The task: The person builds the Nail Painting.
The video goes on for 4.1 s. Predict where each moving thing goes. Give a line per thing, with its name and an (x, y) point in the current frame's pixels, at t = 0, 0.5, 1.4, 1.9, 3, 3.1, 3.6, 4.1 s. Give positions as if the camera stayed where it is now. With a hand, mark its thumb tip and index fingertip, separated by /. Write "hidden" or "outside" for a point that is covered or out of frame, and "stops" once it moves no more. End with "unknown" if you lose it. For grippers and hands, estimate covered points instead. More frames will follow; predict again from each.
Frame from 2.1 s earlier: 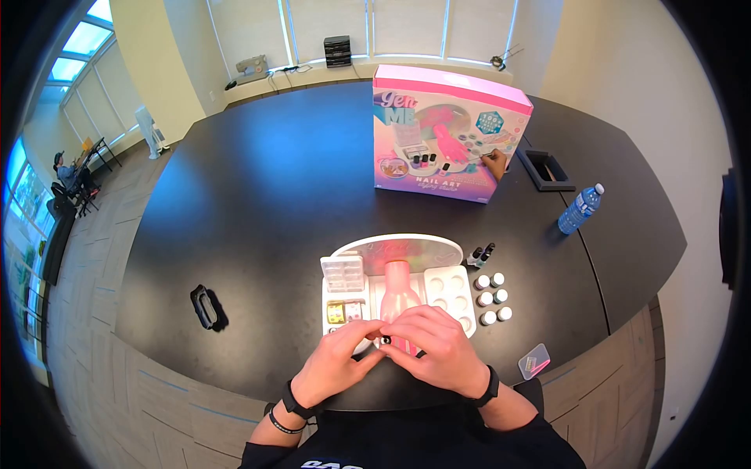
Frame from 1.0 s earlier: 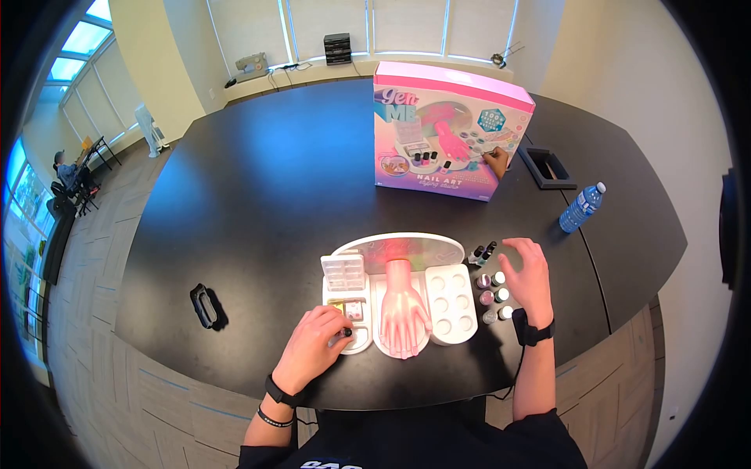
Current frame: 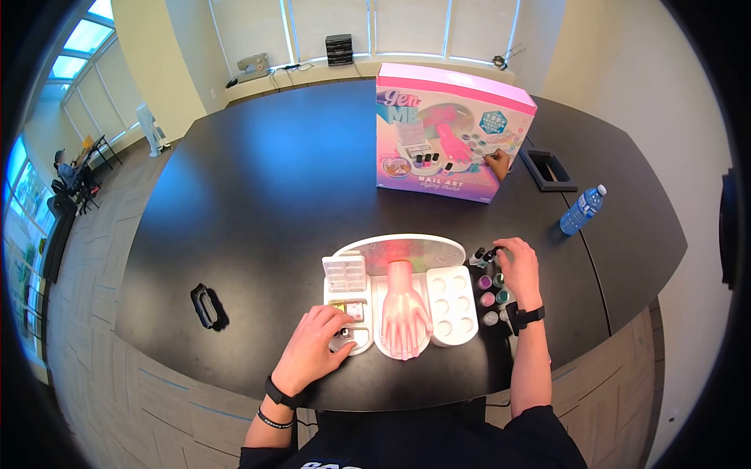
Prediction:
purple nail polish bottle: (492, 253) (502, 252) (420, 319) (391, 338) (352, 333) stops
left hand: (353, 341)/(352, 320) (354, 333)/(350, 312) (381, 335)/(383, 311) (389, 346)/(388, 319) (359, 339)/(357, 327) (358, 338)/(356, 327) (358, 337)/(356, 325) (361, 343)/(362, 317)
right hand: (500, 250)/(496, 242) (508, 251)/(509, 236) (425, 325)/(418, 302) (396, 342)/(385, 320) (490, 273)/(492, 256) (490, 270)/(493, 253) (494, 259)/(497, 241) (480, 255)/(480, 241)

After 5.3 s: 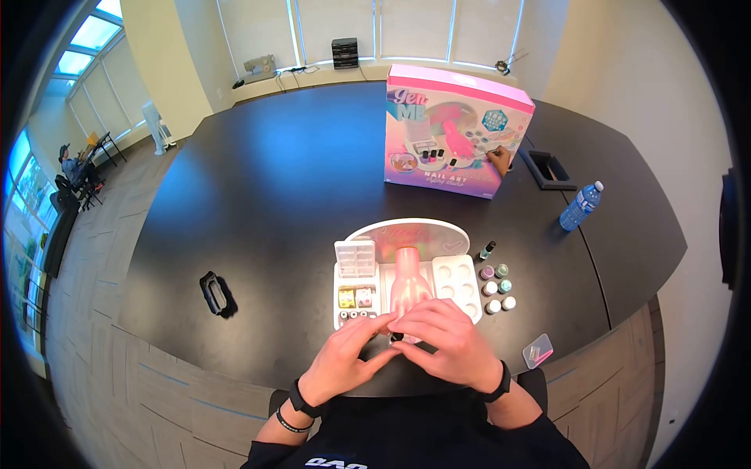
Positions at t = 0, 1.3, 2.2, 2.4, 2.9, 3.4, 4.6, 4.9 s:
nail polish bottle with black cap: (397, 337) (344, 329) (347, 330) (348, 329) hidden hidden hidden hidden
teal nail polish bottle: (486, 251) (485, 252) (487, 253) (471, 268) (402, 322) (371, 332) (360, 325) (361, 324)
left hand: (395, 351)/(394, 313) (350, 333)/(348, 321) (353, 334)/(350, 322) (352, 334)/(349, 321) (372, 341)/(370, 319) (369, 339)/(369, 316) (360, 332)/(359, 320) (359, 332)/(358, 319)
right hand: (398, 343)/(392, 323) (494, 252)/(490, 241) (494, 252)/(496, 240) (479, 269)/(482, 257) (403, 327)/(401, 309) (377, 340)/(374, 320) (514, 258)/(517, 249) (499, 267)/(502, 256)

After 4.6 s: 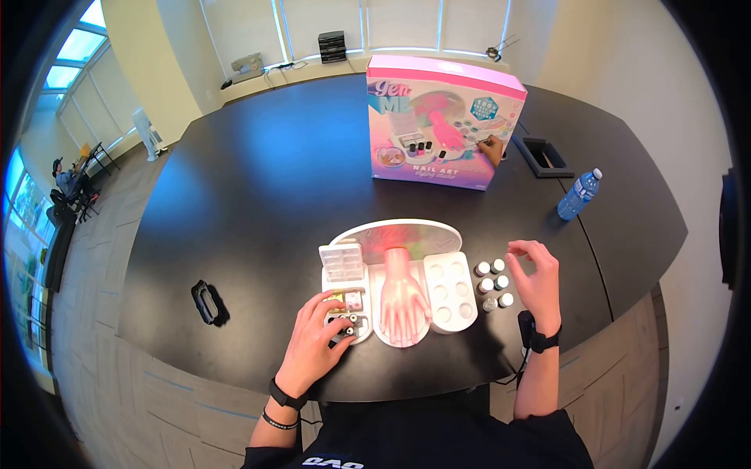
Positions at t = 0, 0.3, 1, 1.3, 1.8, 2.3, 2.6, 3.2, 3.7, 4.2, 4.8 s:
purple glitter jar: (482, 269) (482, 269) (483, 265) (481, 261) (440, 270) stops
green glitter jar: (498, 266) (498, 266) (498, 266) (498, 266) (498, 266) (498, 266) (498, 266) (498, 266) (498, 265) (484, 257) (460, 267)
left hand: (351, 337)/(348, 326) (350, 337)/(347, 324) (338, 322)/(339, 316) (333, 316)/(336, 305) (334, 317)/(334, 300) (336, 318)/(336, 305) (336, 318)/(337, 305) (337, 318)/(336, 305) (338, 318)/(337, 306) (338, 319)/(336, 305) (346, 327)/(338, 305)
right hand: (509, 255)/(512, 245) (495, 263)/(498, 251) (482, 268)/(485, 258) (476, 265)/(481, 256) (439, 275)/(441, 264) (437, 276)/(439, 264) (448, 270)/(452, 259) (502, 264)/(504, 253) (495, 268)/(500, 257) (482, 263)/(486, 252) (457, 272)/(461, 261)

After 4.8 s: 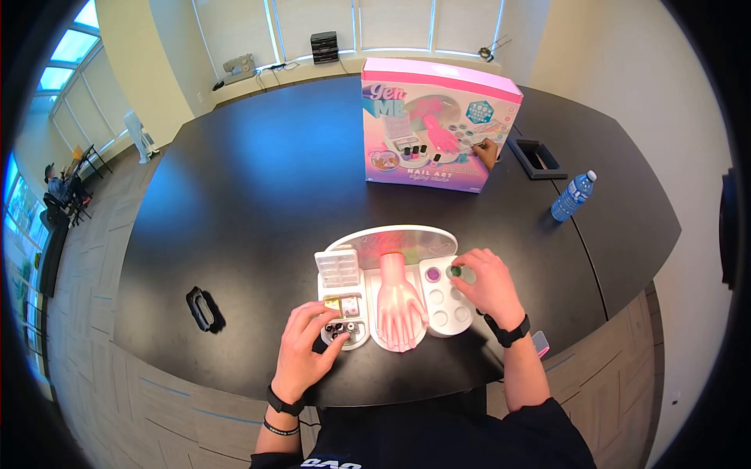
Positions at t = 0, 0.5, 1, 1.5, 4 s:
pink glitter jar: hidden hidden hidden (482, 288) (437, 295)
right hand: (453, 276)/(457, 265) (454, 276)/(456, 265) (467, 277)/(469, 264) (483, 287)/(484, 279) (440, 300)/(443, 290)

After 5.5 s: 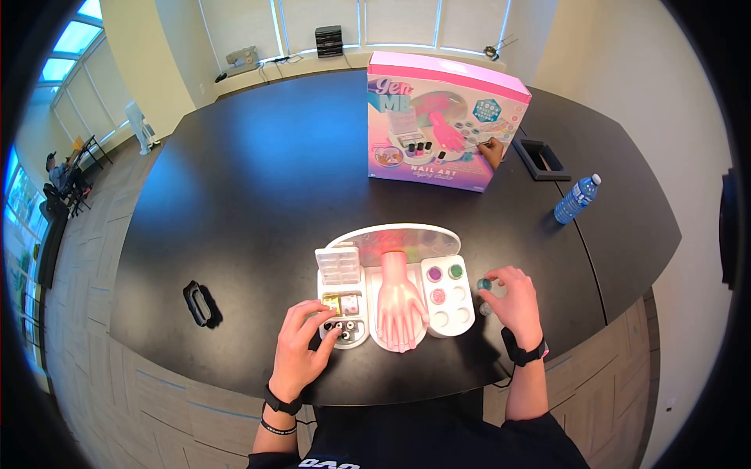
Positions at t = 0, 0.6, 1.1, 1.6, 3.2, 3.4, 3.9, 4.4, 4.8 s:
teal glitter jar: (483, 285) (463, 293) stops
silver glitter jar: (486, 308) hidden hidden hidden (475, 303) (466, 305) (442, 318) stops
right hand: (482, 291)/(488, 278) (460, 300)/(463, 287) (459, 299)/(462, 288) (458, 300)/(461, 288) (478, 307)/(479, 294) (469, 310)/(470, 296) (446, 323)/(446, 310) (443, 325)/(443, 312) (448, 320)/(450, 307)

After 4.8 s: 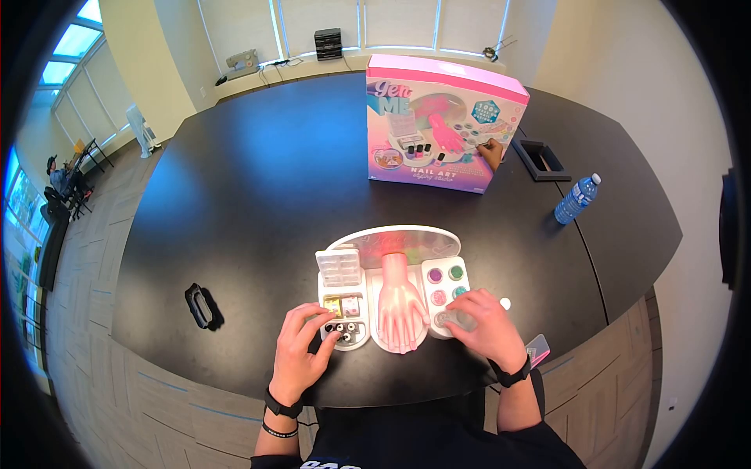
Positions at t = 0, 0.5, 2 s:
white glitter jar: (505, 304) (505, 304) (465, 315)
right hand: (449, 321)/(450, 308) (495, 301)/(497, 288) (464, 322)/(467, 303)

